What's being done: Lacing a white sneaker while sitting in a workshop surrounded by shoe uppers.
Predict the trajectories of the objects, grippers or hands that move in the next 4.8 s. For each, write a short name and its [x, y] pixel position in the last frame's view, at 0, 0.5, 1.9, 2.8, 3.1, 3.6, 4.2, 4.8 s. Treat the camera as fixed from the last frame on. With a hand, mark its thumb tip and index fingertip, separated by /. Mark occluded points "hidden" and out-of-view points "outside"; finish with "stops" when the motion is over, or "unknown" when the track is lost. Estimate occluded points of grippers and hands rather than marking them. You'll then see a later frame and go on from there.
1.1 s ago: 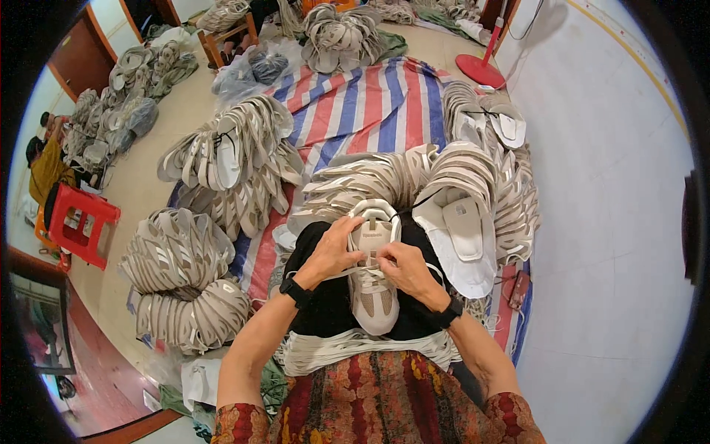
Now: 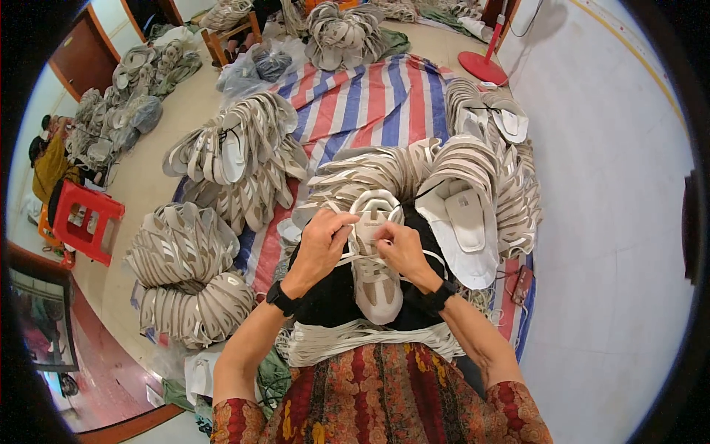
left hand: [348, 231]/[354, 218] [356, 235]/[358, 213] [361, 230]/[361, 223] [367, 244]/[367, 242] [365, 247]/[370, 242] [367, 246]/[370, 241] [366, 246]/[367, 242] [364, 252]/[357, 249]
right hand: [379, 241]/[378, 239] [369, 246]/[369, 241] [373, 275]/[378, 273] [389, 261]/[388, 259] [388, 246]/[388, 245] [392, 245]/[396, 238] [405, 234]/[407, 229] [388, 243]/[389, 233]

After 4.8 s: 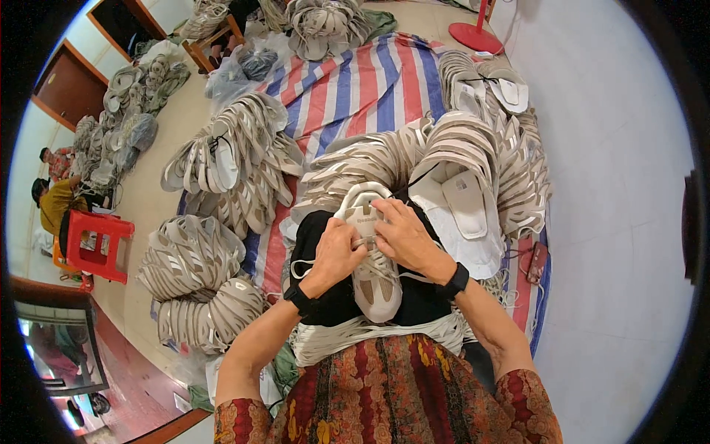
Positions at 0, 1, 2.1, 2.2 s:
white shoelace: [376, 262] [371, 248] stops
left hand: [360, 248]/[352, 246] [238, 237]/[237, 234] [339, 236]/[335, 230] [340, 236]/[336, 230]
right hand: [381, 238]/[382, 228] [456, 183]/[458, 176] [424, 242]/[422, 233] [424, 239]/[422, 230]

